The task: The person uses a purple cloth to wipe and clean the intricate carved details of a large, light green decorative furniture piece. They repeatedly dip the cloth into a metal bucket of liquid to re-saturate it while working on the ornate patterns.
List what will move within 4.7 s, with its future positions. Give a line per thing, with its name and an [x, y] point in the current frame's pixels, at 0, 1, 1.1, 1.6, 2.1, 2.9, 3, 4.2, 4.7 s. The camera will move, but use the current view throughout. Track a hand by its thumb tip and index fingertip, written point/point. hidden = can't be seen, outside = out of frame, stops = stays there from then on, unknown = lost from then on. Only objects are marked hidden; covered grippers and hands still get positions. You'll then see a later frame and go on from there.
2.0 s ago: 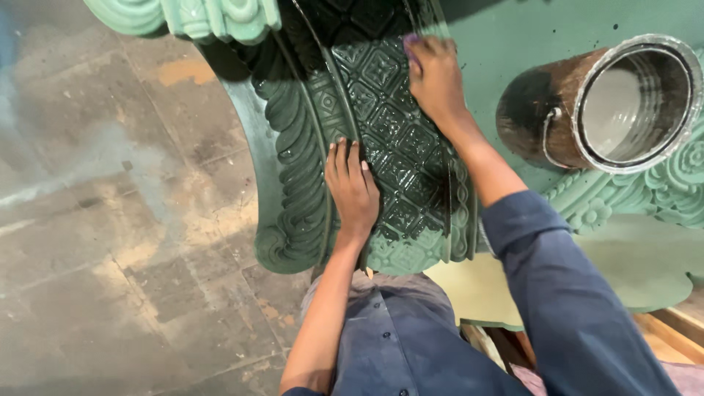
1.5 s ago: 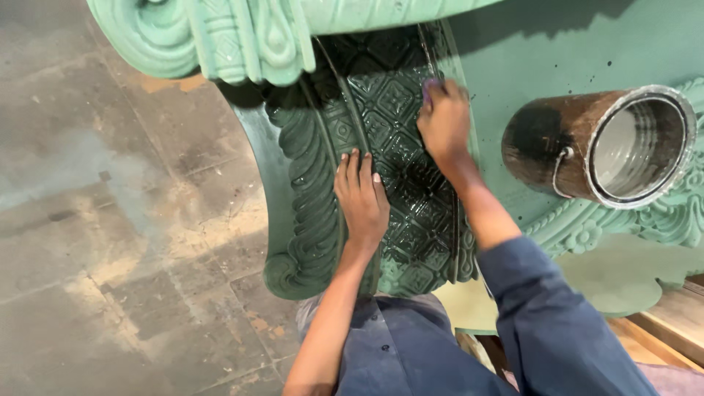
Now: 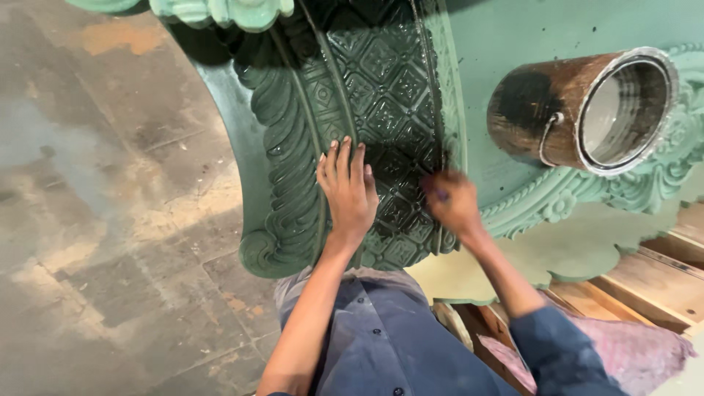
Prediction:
purple cloth: [438, 192] [395, 199] [414, 177] [409, 183] [420, 183] [421, 173] [414, 180] [410, 187] [412, 191]
left hand: [366, 168]/[361, 145] [370, 184]/[366, 162] [369, 185]/[366, 162] [404, 177]/[402, 171] [416, 192]/[408, 164] [373, 169]/[370, 158] stops
right hand: [429, 183]/[426, 175] [395, 206]/[391, 185] [413, 184]/[420, 165] [423, 185]/[429, 169] [437, 190]/[441, 173] [406, 195]/[410, 175] [408, 198]/[410, 175] [402, 208]/[405, 182] [416, 198]/[420, 183]

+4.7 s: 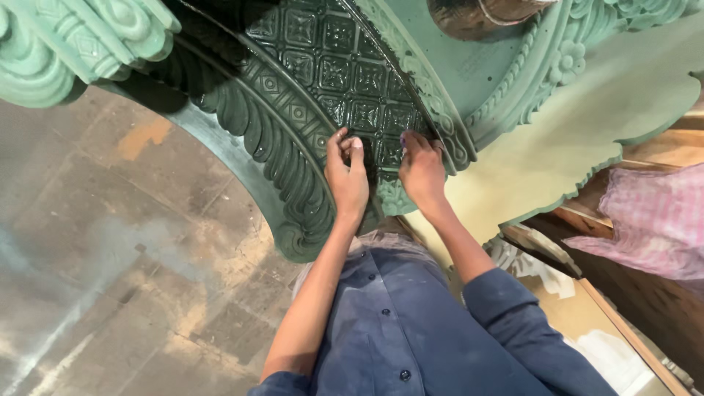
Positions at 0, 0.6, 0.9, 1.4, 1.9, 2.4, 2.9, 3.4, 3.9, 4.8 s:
purple cloth: [405, 140] [421, 149] [393, 168] [400, 150] [386, 120] [385, 89] [391, 33] [356, 5] [357, 4] [294, 41]
left hand: [356, 141]/[346, 129] [357, 143]/[348, 132] [355, 143]/[346, 130] [351, 143]/[341, 131] [338, 149]/[327, 138] [339, 147]/[326, 137] [338, 146]/[325, 137] [339, 142]/[326, 136] [339, 140]/[324, 135] [328, 136]/[313, 131]
right hand: [411, 144]/[408, 128] [418, 147]/[418, 133] [393, 177]/[384, 161] [403, 171]/[397, 157] [391, 128]/[378, 111] [399, 107]/[387, 93] [403, 48]/[387, 31] [374, 23]/[354, 6] [369, 32]/[345, 16] [322, 57]/[302, 45]

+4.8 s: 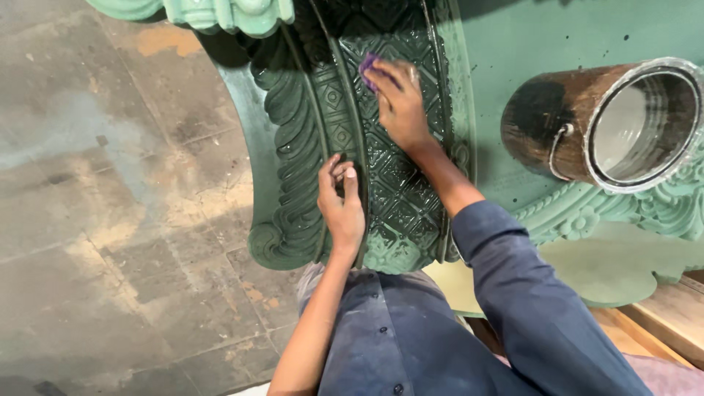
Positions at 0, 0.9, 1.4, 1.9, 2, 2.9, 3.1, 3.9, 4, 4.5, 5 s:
purple cloth: [370, 70] [461, 107] [649, 141] [634, 156] [633, 158] outside [684, 165] outside outside outside [703, 187]
left hand: [351, 171]/[340, 158] [360, 162]/[350, 147] [500, 156]/[489, 132] [603, 143]/[576, 90] [606, 142]/[578, 87] [650, 163]/[640, 130] [674, 163]/[655, 148] outside/[699, 132] outside/[699, 118] [687, 143]/[677, 117] outside
right hand: [385, 98]/[375, 80] [476, 105]/[480, 88] [638, 152]/[663, 120] [646, 188]/[635, 148] [647, 188]/[634, 149] outside outside outside outside outside outside

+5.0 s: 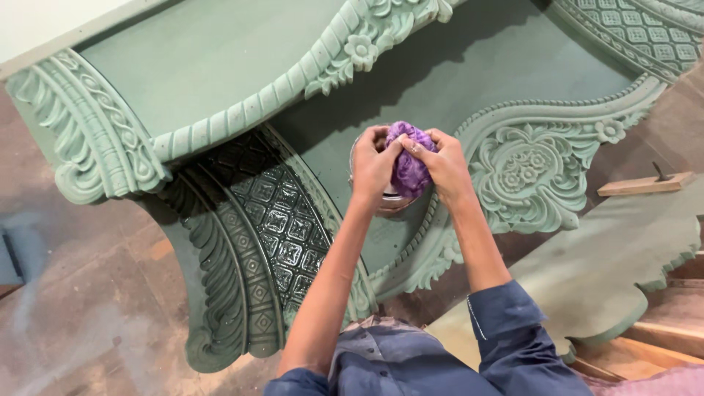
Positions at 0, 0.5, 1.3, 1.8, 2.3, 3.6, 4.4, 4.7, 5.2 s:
purple cloth: [408, 157] [395, 135] [416, 156] [395, 157] [300, 198] [275, 196] [269, 178] [264, 186] [269, 186]
left hand: [400, 138]/[393, 128] [380, 137]/[378, 132] [399, 167]/[396, 161] [382, 175]/[376, 172] [235, 260]/[241, 256] [219, 241]/[224, 239] [216, 237]/[222, 235] stops
right hand: [410, 142]/[411, 142] [440, 145]/[433, 138] [438, 144]/[425, 134] [402, 145]/[390, 138] [303, 205]/[300, 191] [274, 198]/[270, 188] [267, 180]/[265, 169] [263, 188]/[261, 178] [266, 189]/[263, 179]

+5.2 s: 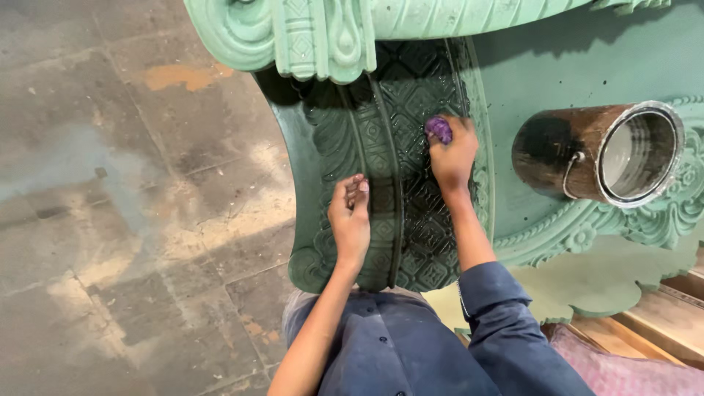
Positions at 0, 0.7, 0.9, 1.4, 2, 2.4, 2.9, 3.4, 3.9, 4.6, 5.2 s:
purple cloth: [439, 130] [409, 157] [405, 157] [426, 150] [411, 177] [472, 122] [454, 143] [437, 163] [638, 180] [687, 179] outside
left hand: [364, 182]/[362, 177] [371, 184]/[369, 178] [373, 187]/[371, 181] [379, 192]/[378, 184] [390, 174]/[388, 167] [420, 151]/[417, 144] [420, 147]/[418, 136] [401, 150]/[397, 139] [432, 158]/[429, 148] [465, 165]/[462, 155] [461, 161]/[455, 152]
right hand: [431, 131]/[434, 117] [409, 160]/[406, 144] [409, 159]/[407, 141] [420, 156]/[423, 139] [426, 186]/[413, 171] [466, 146]/[461, 126] [449, 160]/[446, 142] [439, 172]/[431, 157] [677, 174]/[645, 149] [677, 176]/[672, 157] [692, 171]/[684, 155]

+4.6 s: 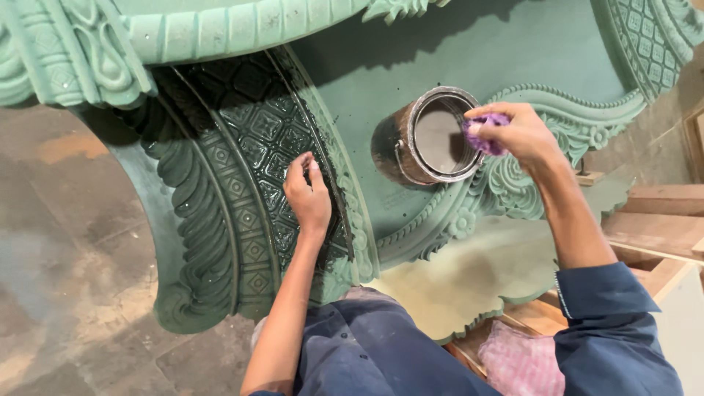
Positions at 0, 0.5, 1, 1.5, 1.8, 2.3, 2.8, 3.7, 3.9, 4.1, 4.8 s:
purple cloth: [485, 133] [489, 124] [501, 117] [471, 144] [488, 144] [500, 143] [322, 123] [310, 158] [331, 117] [305, 140] [316, 142]
left hand: [312, 163]/[309, 155] [308, 161]/[301, 154] [308, 161]/[300, 154] [309, 163]/[299, 157] [310, 163]/[299, 157] [302, 165]/[289, 158] [261, 184]/[249, 177] [258, 192]/[247, 184] [257, 193]/[245, 184] [256, 193]/[243, 184] [263, 184]/[254, 176]
right hand: [477, 132]/[470, 118] [480, 124]/[470, 112] [490, 115]/[478, 105] [482, 151]/[461, 129] [505, 155]/[480, 140] [496, 148]/[488, 117] [320, 137]/[331, 124] [319, 153]/[320, 140] [323, 134]/[333, 123] [314, 148]/[316, 135] [319, 165]/[316, 153]

